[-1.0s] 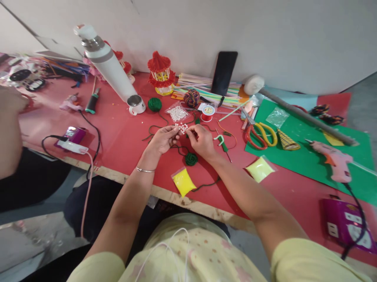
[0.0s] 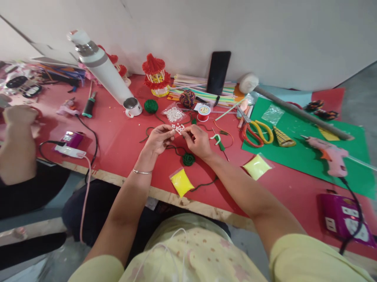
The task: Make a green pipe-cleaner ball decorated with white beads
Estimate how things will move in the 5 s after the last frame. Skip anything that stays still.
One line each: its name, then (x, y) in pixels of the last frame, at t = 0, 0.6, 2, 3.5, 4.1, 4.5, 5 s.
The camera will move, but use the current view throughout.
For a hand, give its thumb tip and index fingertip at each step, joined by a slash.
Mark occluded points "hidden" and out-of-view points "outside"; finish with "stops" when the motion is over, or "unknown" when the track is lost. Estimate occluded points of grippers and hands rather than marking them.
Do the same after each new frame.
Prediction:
left hand: (175, 132)/(171, 130) (177, 132)/(171, 130) (182, 135)/(178, 138) (176, 129)/(175, 128) stops

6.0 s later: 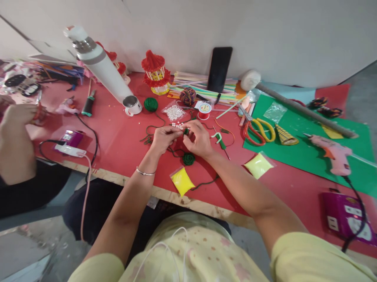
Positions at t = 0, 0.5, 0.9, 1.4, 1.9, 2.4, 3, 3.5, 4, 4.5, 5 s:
right hand: (184, 136)/(181, 129) (182, 136)/(179, 131) (183, 139)/(179, 127) (183, 133)/(180, 131) (188, 131)/(187, 132) (190, 128)/(189, 130) (190, 128)/(189, 129) (189, 128)/(188, 130) (188, 129)/(187, 130) (184, 134)/(180, 131) (185, 141)/(179, 128)

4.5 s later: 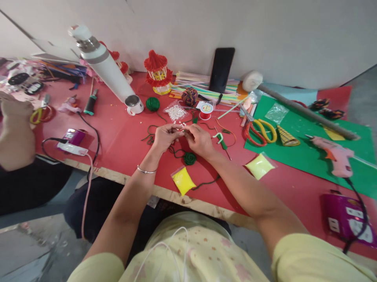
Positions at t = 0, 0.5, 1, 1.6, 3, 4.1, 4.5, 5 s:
left hand: (185, 133)/(181, 130) (187, 136)/(179, 134) (182, 131)/(185, 130) (180, 126)/(177, 127) (186, 130)/(183, 132) (182, 127)/(182, 126) (179, 126)/(177, 123) (177, 125)/(178, 124)
right hand: (185, 134)/(182, 130) (186, 140)/(181, 127) (190, 130)/(190, 131) (189, 128)/(188, 130) (186, 135)/(183, 126) (188, 129)/(188, 129) (188, 129)/(186, 129) (187, 130)/(185, 130)

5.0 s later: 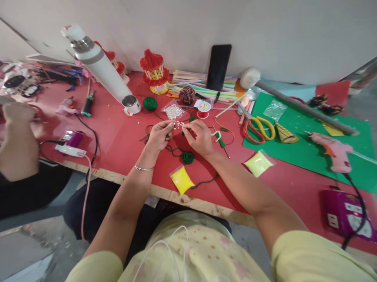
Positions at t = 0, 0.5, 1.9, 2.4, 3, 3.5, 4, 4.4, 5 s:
left hand: (174, 125)/(175, 123) (174, 125)/(174, 123) (175, 125)/(174, 123) (181, 128)/(179, 128) (180, 124)/(176, 131) (180, 129)/(178, 133) (177, 129)/(179, 129) (177, 126)/(176, 126) (179, 128)/(178, 126)

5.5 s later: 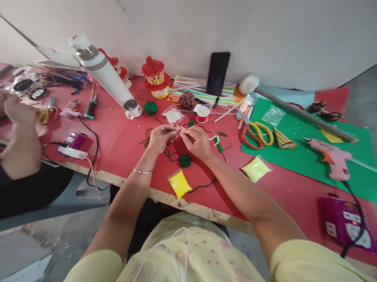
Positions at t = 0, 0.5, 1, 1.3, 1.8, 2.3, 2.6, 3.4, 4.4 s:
left hand: (178, 132)/(175, 130) (178, 132)/(175, 129) (178, 132)/(175, 129) (180, 134)/(179, 132) (180, 133)/(177, 138) (176, 130)/(175, 135) (174, 133)/(176, 133) (177, 132)/(173, 130) (180, 134)/(176, 131)

